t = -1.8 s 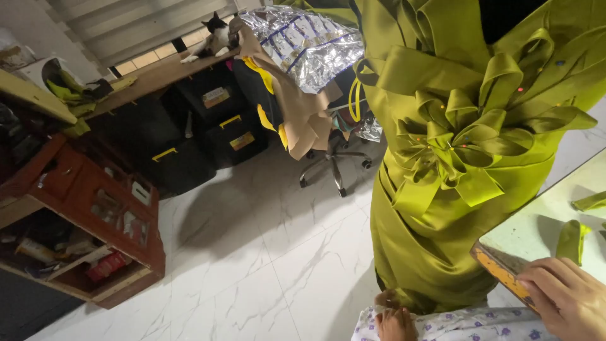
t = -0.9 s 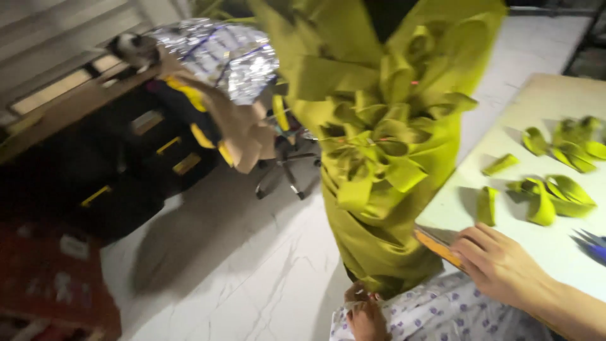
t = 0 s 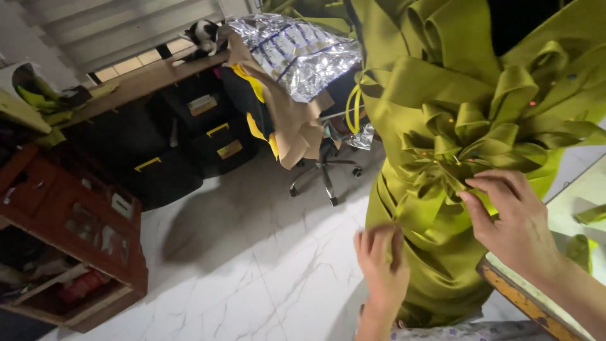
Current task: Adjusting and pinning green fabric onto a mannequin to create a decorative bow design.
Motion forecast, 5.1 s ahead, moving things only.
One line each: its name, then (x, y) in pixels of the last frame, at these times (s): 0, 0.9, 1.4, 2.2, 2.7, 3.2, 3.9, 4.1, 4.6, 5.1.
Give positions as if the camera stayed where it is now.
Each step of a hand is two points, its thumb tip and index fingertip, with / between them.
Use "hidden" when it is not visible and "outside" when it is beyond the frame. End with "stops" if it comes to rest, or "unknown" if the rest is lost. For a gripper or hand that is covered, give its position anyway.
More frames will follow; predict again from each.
left hand: (394, 233)/(398, 236) (437, 154)/(443, 158) (433, 158)/(443, 156) (426, 165)/(448, 152) (431, 171)/(446, 157) (413, 171)/(438, 164) (444, 177)/(441, 172) (446, 176)/(452, 167) (443, 163)/(447, 162) (446, 171)/(446, 167)
right hand: (465, 192)/(470, 181) (457, 193)/(460, 199) (453, 194)/(459, 199) (456, 193)/(464, 203) (454, 216)/(462, 223) (455, 207)/(462, 209) (498, 159)/(494, 144) (517, 155)/(472, 140) (499, 141)/(478, 142) (508, 145)/(481, 151)

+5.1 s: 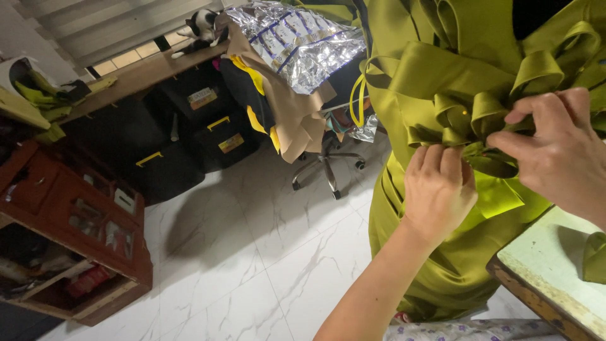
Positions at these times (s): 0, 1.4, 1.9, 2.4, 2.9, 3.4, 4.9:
left hand: (458, 163)/(459, 158) (460, 167)/(467, 155) (460, 165)/(457, 174) (403, 194)/(408, 177) (455, 178)/(447, 167) (453, 183)/(450, 172) (479, 164)/(478, 179)
right hand: (526, 134)/(497, 141) (514, 132)/(489, 135) (481, 167)/(484, 150) (509, 157)/(477, 149) (527, 164)/(475, 148) (531, 163)/(475, 144) (511, 181)/(494, 145)

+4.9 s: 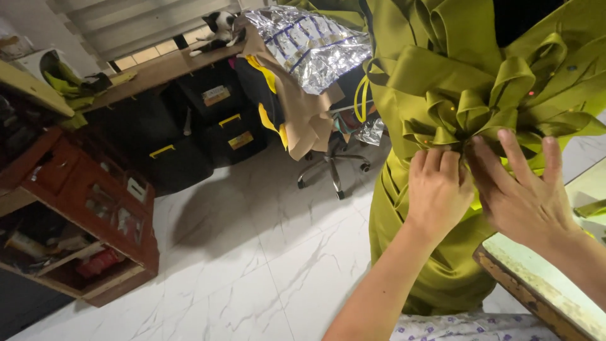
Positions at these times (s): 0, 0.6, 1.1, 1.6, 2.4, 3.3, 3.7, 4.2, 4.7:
small folded green fabric loop: hidden (435, 183) (457, 219) (438, 231) (435, 242) (447, 162) stops
left hand: (457, 163)/(456, 177) (448, 201)/(445, 202) (450, 228)/(443, 239) (439, 244)/(434, 251) (420, 250)/(424, 242) (432, 207)/(434, 183) (440, 200)/(436, 174) (446, 198)/(437, 168) (446, 198)/(439, 168)
right hand: (488, 181)/(473, 148) (488, 191)/(470, 150) (465, 243)/(457, 244) (450, 253)/(446, 240) (451, 261)/(443, 226) (459, 172)/(466, 150) (464, 167)/(470, 150) (501, 188)/(505, 183) (486, 185)/(480, 184)

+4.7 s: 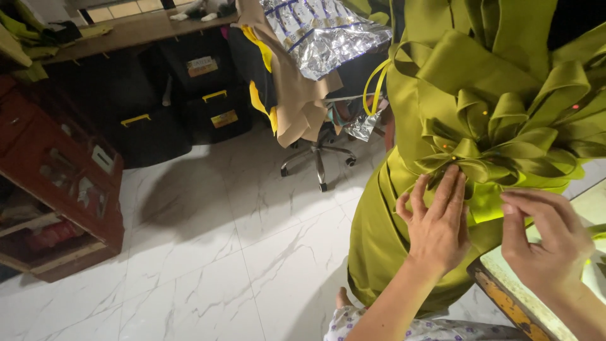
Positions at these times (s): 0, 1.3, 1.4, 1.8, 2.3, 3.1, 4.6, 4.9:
right hand: (512, 197)/(506, 196) (474, 215)/(477, 177) (472, 216)/(478, 176) (472, 216)/(479, 176) (471, 216)/(479, 175) (471, 216)/(475, 174) stops

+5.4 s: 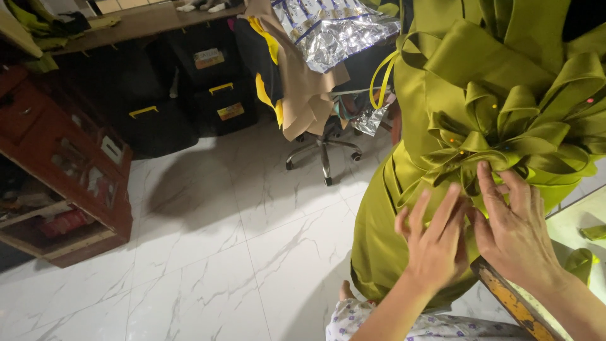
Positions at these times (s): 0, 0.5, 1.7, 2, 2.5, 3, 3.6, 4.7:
left hand: (455, 214)/(469, 201) (389, 308)/(383, 318) stops
right hand: (479, 215)/(483, 165) (472, 209)/(483, 164) stops

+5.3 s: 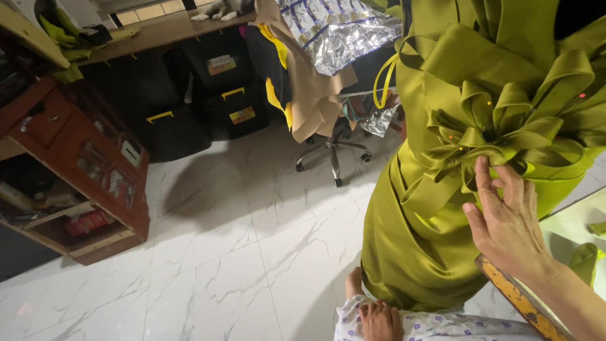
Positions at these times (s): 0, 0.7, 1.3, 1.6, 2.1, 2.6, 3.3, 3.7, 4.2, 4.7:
small folded green fabric loop: (485, 153) (484, 153) (482, 168) (487, 174) (489, 166) (488, 157) stops
right hand: (466, 206)/(481, 159) (464, 208)/(480, 160) (470, 211)/(479, 176) (477, 211)/(484, 181) (473, 210)/(489, 175) (462, 212)/(487, 166) stops

